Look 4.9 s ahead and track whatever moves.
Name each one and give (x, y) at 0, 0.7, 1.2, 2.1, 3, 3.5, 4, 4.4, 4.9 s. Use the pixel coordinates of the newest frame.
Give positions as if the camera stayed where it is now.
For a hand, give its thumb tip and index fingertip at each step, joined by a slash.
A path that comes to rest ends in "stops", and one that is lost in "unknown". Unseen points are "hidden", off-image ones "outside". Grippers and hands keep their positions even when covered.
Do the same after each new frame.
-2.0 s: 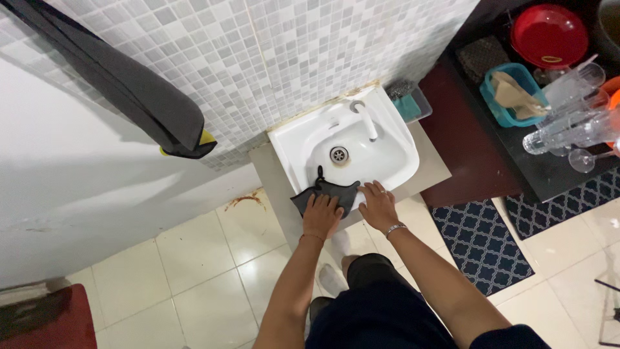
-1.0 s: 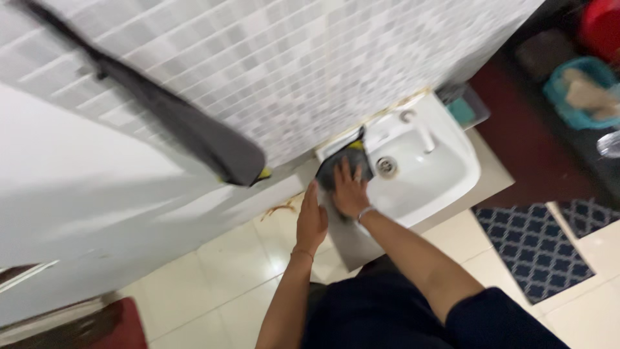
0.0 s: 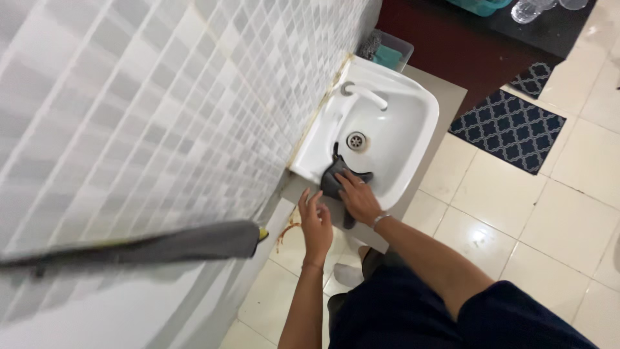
dark gray cleaning cloth: (343, 186) (322, 142) (355, 200) (414, 114) (374, 180) (369, 146) (352, 166) (370, 193) (403, 155)
left hand: (324, 206)/(322, 192) (307, 192)/(309, 177) (321, 190)/(327, 180) (335, 153)/(333, 149) (334, 156)/(334, 156) (332, 155)/(331, 156) (325, 154)/(318, 142) (332, 188)/(319, 171) (349, 197)/(334, 180)
right hand: (341, 193)/(337, 173) (317, 137)/(330, 115) (357, 214)/(355, 195) (404, 110)/(423, 89) (358, 187)/(363, 188) (351, 152)/(359, 128) (344, 183)/(335, 165) (365, 206)/(361, 196) (400, 168)/(393, 158)

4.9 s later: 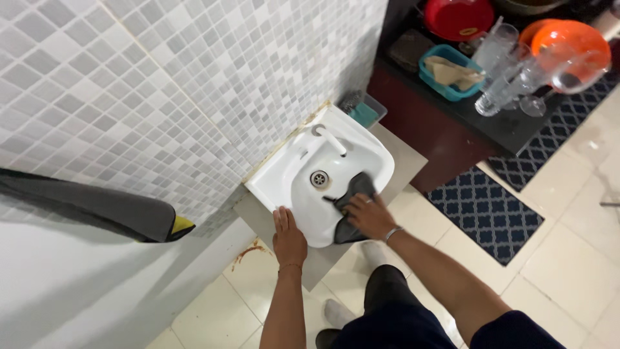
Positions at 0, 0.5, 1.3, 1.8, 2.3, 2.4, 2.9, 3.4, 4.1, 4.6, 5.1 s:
dark gray cleaning cloth: (356, 208) (385, 190) (318, 235) (303, 216) (313, 228) (304, 220) (277, 204) (308, 240) (361, 199) (370, 195) (321, 230)
left hand: (295, 231)/(286, 210) (320, 245)/(305, 227) (300, 296)/(295, 282) (261, 302)/(259, 288) (261, 261)/(262, 249) (257, 255)/(259, 244) (249, 233)/(252, 223) (255, 232)/(263, 226) (276, 193)/(284, 189) (288, 190)/(292, 187) (290, 198)/(295, 195)
right hand: (349, 220)/(347, 208) (380, 209)/(375, 196) (303, 241)/(298, 214) (295, 225)/(287, 200) (301, 241)/(297, 218) (288, 228)/(287, 205) (262, 217)/(264, 190) (294, 249)/(302, 229) (355, 193)/(378, 178) (364, 190)/(386, 176) (316, 226)/(341, 216)

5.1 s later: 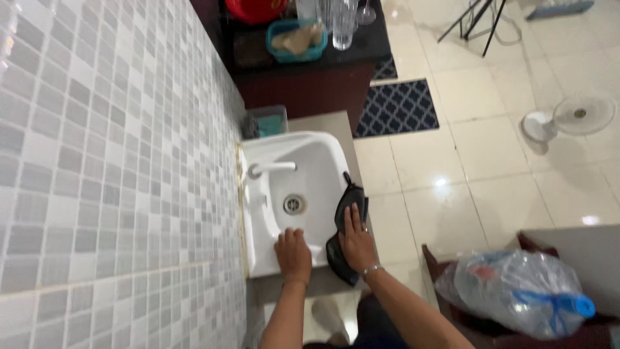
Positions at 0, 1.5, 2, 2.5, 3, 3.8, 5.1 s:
dark gray cleaning cloth: (348, 231) (351, 220) (355, 222) (339, 160) (348, 204) (298, 251) (337, 239)
left hand: (301, 238)/(301, 231) (304, 226)/(306, 219) (369, 232)/(350, 205) (353, 158)/(328, 146) (360, 209)/(337, 195) (337, 281)/(319, 281) (306, 266)/(299, 259)
right hand: (340, 233)/(348, 206) (342, 232)/(337, 209) (383, 228)/(384, 206) (390, 202)/(384, 183) (383, 205)/(372, 188) (306, 261)/(288, 237) (333, 249)/(318, 234)

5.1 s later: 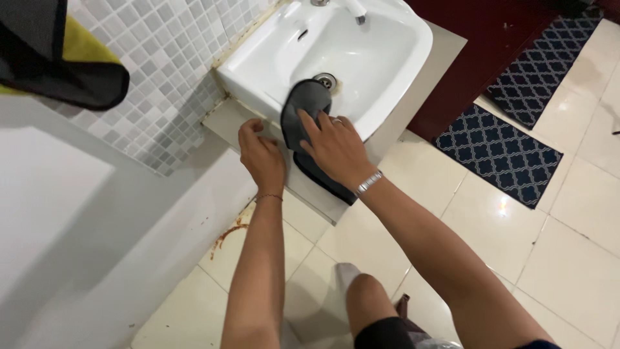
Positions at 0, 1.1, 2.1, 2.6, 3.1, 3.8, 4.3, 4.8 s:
dark gray cleaning cloth: (315, 139) (322, 137) (269, 83) (321, 140) (335, 125) (308, 117) (255, 74) (292, 111)
left hand: (260, 140)/(260, 123) (259, 141)/(244, 106) (265, 140)/(224, 103) (256, 133)/(232, 112) (356, 117)/(341, 116) (317, 120)/(307, 100) (256, 71)/(252, 52) (302, 116)/(291, 99)
right hand: (300, 145)/(301, 108) (327, 154)/(314, 127) (261, 100)/(247, 57) (312, 160)/(315, 122) (392, 97)/(409, 75) (371, 92)/(384, 75) (324, 103)/(330, 112) (323, 100)/(328, 108)

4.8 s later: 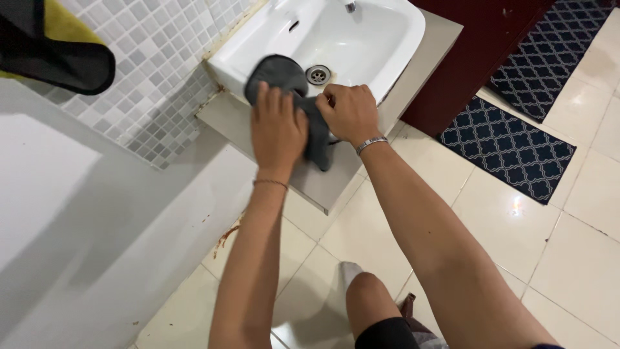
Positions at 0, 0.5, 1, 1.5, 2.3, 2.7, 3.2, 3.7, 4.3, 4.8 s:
dark gray cleaning cloth: (291, 107) (270, 83) (269, 53) (254, 74) (260, 93) (267, 66) (294, 123) (325, 137) (361, 124) (378, 90)
left hand: (300, 111)/(288, 96) (281, 80)/(272, 51) (279, 63)/(288, 29) (269, 90)/(251, 42) (215, 118)/(216, 95) (213, 80)/(223, 64) (253, 83)/(267, 73) (306, 159)/(315, 132) (382, 130)/(364, 99) (409, 89)/(359, 75)
right hand: (320, 95)/(325, 103) (328, 102)/(331, 121) (309, 113)/(316, 123) (301, 118)/(307, 122) (238, 106)/(254, 82) (253, 56)/(284, 37) (296, 135)/(290, 115) (322, 187)/(325, 152) (358, 191)/(375, 169) (393, 157)/(404, 146)

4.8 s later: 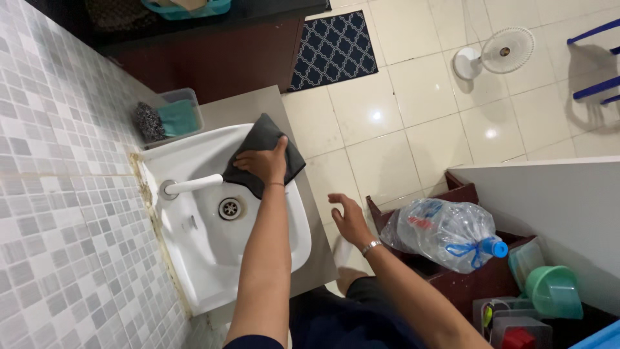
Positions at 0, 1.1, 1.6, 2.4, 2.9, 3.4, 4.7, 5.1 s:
dark gray cleaning cloth: (264, 157) (273, 193) (300, 248) (289, 217) (256, 202) (290, 199) (237, 138) (248, 145)
left hand: (284, 138)/(237, 156) (281, 179)/(251, 176) (302, 231)/(288, 226) (257, 234)/(257, 231) (260, 249)/(250, 240) (300, 237)/(283, 239) (266, 144)/(267, 151) (282, 142)/(277, 153)
right hand: (334, 210)/(331, 195) (345, 191)/(336, 177) (333, 226)/(319, 221) (285, 234)/(262, 218) (257, 216)/(229, 212) (295, 212)/(285, 212) (237, 152)/(195, 154) (254, 145)/(218, 154)

